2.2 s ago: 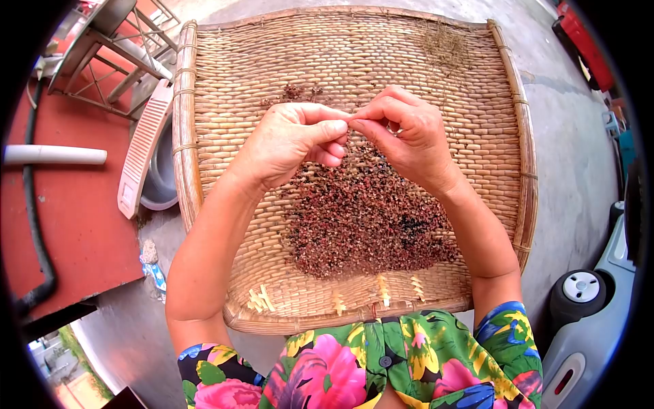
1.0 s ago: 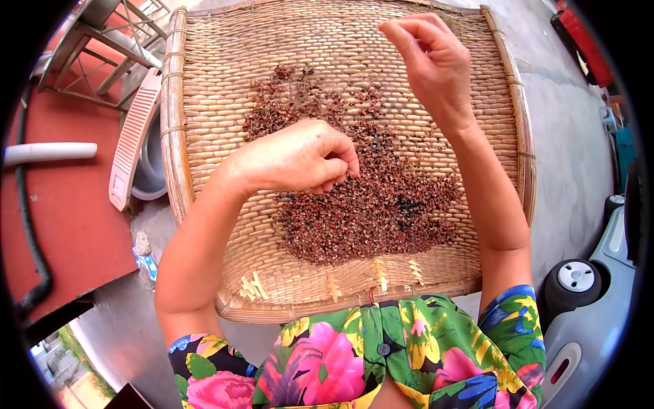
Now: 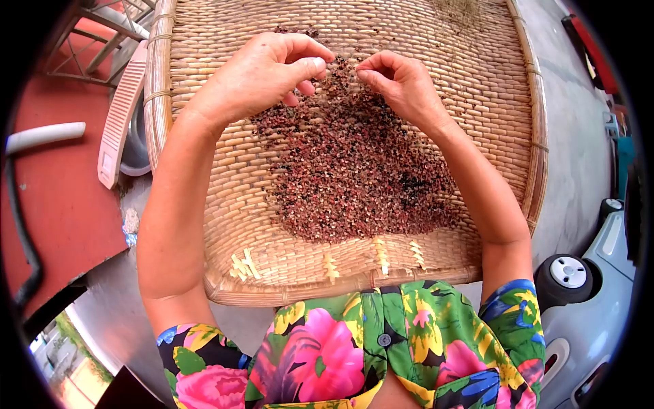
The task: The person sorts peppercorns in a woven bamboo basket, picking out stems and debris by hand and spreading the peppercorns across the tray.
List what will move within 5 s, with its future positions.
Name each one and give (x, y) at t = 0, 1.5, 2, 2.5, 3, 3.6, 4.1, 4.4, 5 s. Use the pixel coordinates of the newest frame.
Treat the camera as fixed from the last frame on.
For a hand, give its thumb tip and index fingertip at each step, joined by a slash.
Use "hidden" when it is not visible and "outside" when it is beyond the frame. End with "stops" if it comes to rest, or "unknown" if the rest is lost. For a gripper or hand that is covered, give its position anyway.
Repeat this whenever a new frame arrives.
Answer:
peppercorn cluster: (350, 73) (376, 44) (358, 55) (355, 60) (363, 48) (369, 47) (386, 58) (386, 77) (374, 88)
left hand: (324, 64)/(330, 62) (374, 54)/(367, 42) (361, 50)/(359, 51) (355, 42)/(359, 45) (350, 39)/(361, 41) (347, 39)/(355, 39) (369, 39)/(381, 51) (384, 72)/(388, 84) (372, 78)/(372, 98)
right hand: (362, 72)/(364, 68) (385, 30)/(385, 42) outside outside (397, 49)/(382, 58) (403, 54)/(396, 47) (408, 51)/(397, 57) (399, 58)/(395, 66) (406, 46)/(414, 64)

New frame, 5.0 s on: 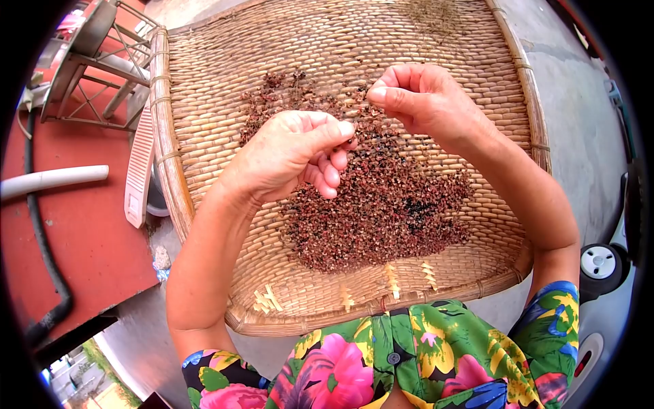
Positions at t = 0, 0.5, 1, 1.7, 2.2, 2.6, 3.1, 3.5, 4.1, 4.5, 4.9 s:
peppercorn cluster: (350, 135) (351, 134) (351, 134) (332, 137) (339, 130) (345, 125) (350, 140) (341, 145) (343, 148) (343, 158) (339, 130)
left hand: (345, 127)/(351, 144) (329, 89)/(362, 115) (349, 123)/(349, 147) (314, 89)/(362, 106) (284, 70)/(365, 99) (289, 72)/(362, 97) (344, 109)/(364, 110) (345, 113)/(358, 112) (351, 118)/(362, 116) (351, 127)/(362, 134) (315, 91)/(358, 105)
right hand: (373, 85)/(386, 101) (361, 111)/(366, 122) (376, 91)/(380, 101) outside (353, 158)/(347, 137) (369, 131)/(357, 121) (377, 111)/(368, 118) (371, 112)/(369, 117) (365, 125)/(370, 130) (412, 36)/(412, 35) (413, 19)/(416, 16)

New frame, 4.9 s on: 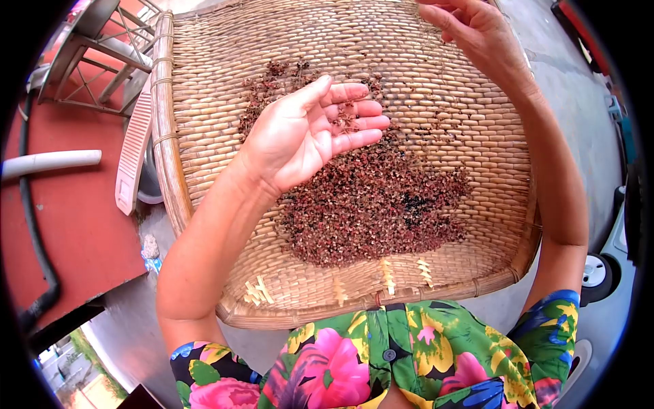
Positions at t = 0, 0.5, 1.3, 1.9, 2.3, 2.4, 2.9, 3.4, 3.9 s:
left hand: (323, 75)/(365, 92) (311, 67)/(368, 85) (327, 74)/(369, 93) (361, 112)/(365, 108) (325, 75)/(363, 86) (314, 67)/(365, 84) (321, 69)/(367, 89) (344, 87)/(356, 91) (361, 115)/(369, 126)
right hand: (427, 13)/(428, 11) (372, 126)/(378, 118) (384, 110)/(391, 104) (396, 111)/(403, 114) outside outside (374, 110)/(381, 103) (400, 86)/(407, 86) (397, 74)/(404, 76)

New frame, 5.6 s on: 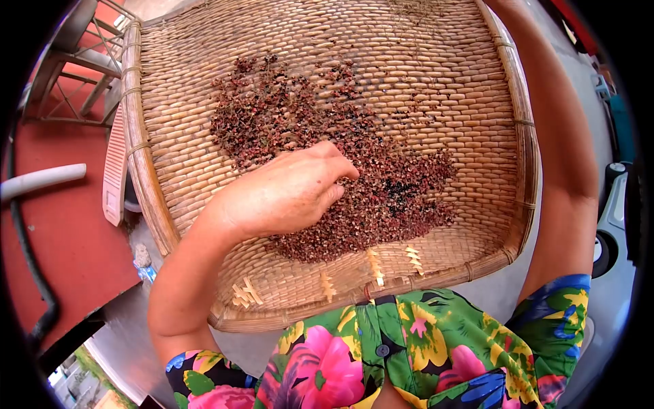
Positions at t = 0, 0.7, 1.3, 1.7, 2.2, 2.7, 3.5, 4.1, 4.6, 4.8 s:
peppercorn cluster: hidden (265, 144) (298, 81) (296, 73) (279, 74) (274, 77) (266, 82) (295, 83) (314, 81) (293, 65)
left hand: (321, 165)/(330, 149) (196, 55)/(210, 39) (294, 89)/(299, 84) (283, 63)/(296, 61) (268, 63)/(281, 60) (288, 77)/(306, 91) (236, 45)/(288, 51) (230, 33)/(322, 60) (299, 80)/(313, 80) (284, 69)/(294, 63)
right hand: outside (279, 134)/(280, 125) (304, 68)/(303, 76) (300, 56)/(307, 71) (307, 41)/(316, 59) (315, 31)/(323, 48) outside (322, 87)/(328, 76) (329, 70)/(331, 70) (321, 72)/(316, 77)

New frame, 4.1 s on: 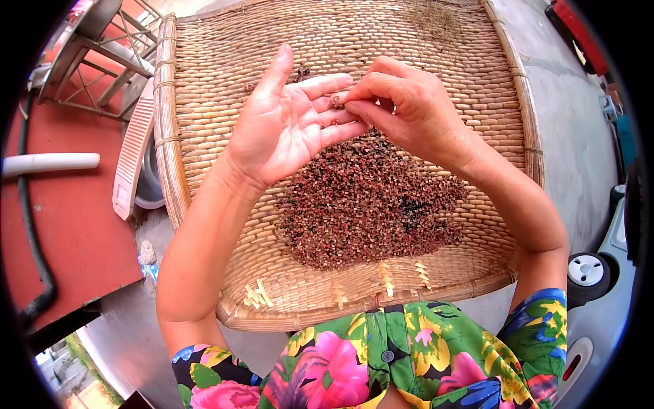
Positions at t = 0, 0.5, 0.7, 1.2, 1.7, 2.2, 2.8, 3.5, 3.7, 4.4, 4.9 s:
peppercorn cluster: (336, 102) (352, 102) (335, 85) (348, 96) (355, 108) (355, 107) (355, 106) (362, 108) (361, 112) (357, 128) (358, 130)
left hand: (284, 48)/(359, 84) (340, 100)/(351, 101) (328, 88)/(336, 84) (336, 86)/(349, 88) (352, 100)/(357, 95) (345, 118)/(349, 128) (346, 94)/(350, 105) (358, 111)/(360, 125) (366, 130)/(364, 141) (364, 116)/(370, 124) (305, 58)/(383, 96)
right hand: (359, 108)/(365, 99) (368, 94)/(368, 94) (361, 95)/(354, 98) (361, 104)/(359, 111) (368, 109)/(371, 113) (388, 82)/(395, 86) (368, 106)/(374, 119) (366, 101)/(373, 119) (375, 86)/(380, 106) (373, 89)/(367, 101) outside

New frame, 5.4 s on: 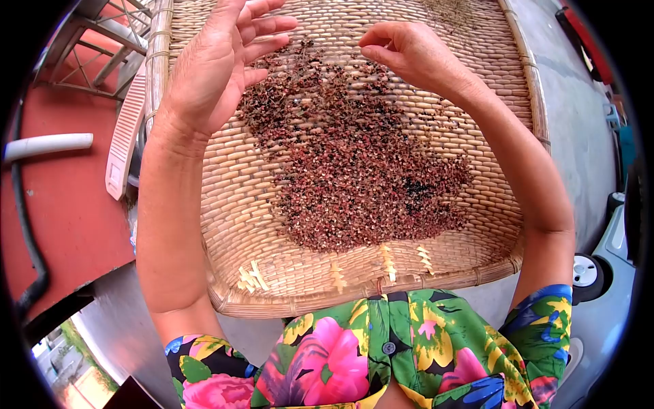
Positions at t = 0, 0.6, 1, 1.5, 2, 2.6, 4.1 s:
peppercorn sprig: hidden hidden hidden (369, 42) (365, 86) (371, 61) (384, 51)
left hand: outside/(290, 6) outside outside (330, 36)/(327, 24) (359, 82)/(360, 79) (343, 55)/(360, 72) (371, 60)/(376, 58)
right hand: (366, 49)/(366, 44) (321, 76)/(321, 73) (315, 46)/(304, 41) (374, 51)/(381, 59) (375, 91)/(385, 96) (381, 57)/(389, 67) (377, 55)/(377, 66)

